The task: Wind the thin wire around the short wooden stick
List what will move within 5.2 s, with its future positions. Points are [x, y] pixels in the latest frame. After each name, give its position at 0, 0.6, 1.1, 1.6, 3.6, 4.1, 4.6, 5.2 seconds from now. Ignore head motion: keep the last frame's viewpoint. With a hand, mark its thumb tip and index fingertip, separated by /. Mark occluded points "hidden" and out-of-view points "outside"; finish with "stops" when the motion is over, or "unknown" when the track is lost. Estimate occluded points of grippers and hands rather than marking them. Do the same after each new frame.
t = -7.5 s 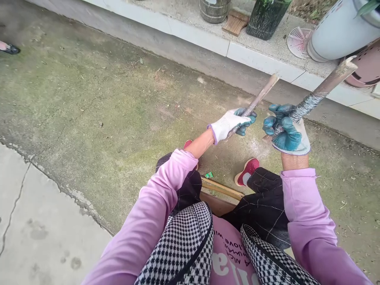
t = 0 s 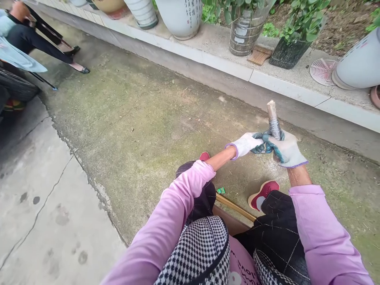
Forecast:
thick wooden stick wound with wire: [274, 129] [285, 126] [263, 156] [270, 140] [267, 146] [264, 151] [264, 147] [260, 155]
thin wooden stick with wire: [240, 138] [260, 151] [260, 151] [260, 151] hidden [247, 152] hidden hidden
left hand: [267, 145]/[268, 143] [263, 137]/[266, 139] [254, 145]/[256, 145] [256, 143]/[257, 146] [253, 145]/[257, 148] [252, 145]/[253, 147] [253, 143]/[252, 145] unknown
right hand: [259, 138]/[267, 137] [270, 136]/[278, 132] [256, 170]/[259, 163] [264, 149]/[271, 147] [266, 153]/[270, 152] [257, 167]/[259, 161] [263, 153]/[265, 153] [255, 170]/[257, 163]

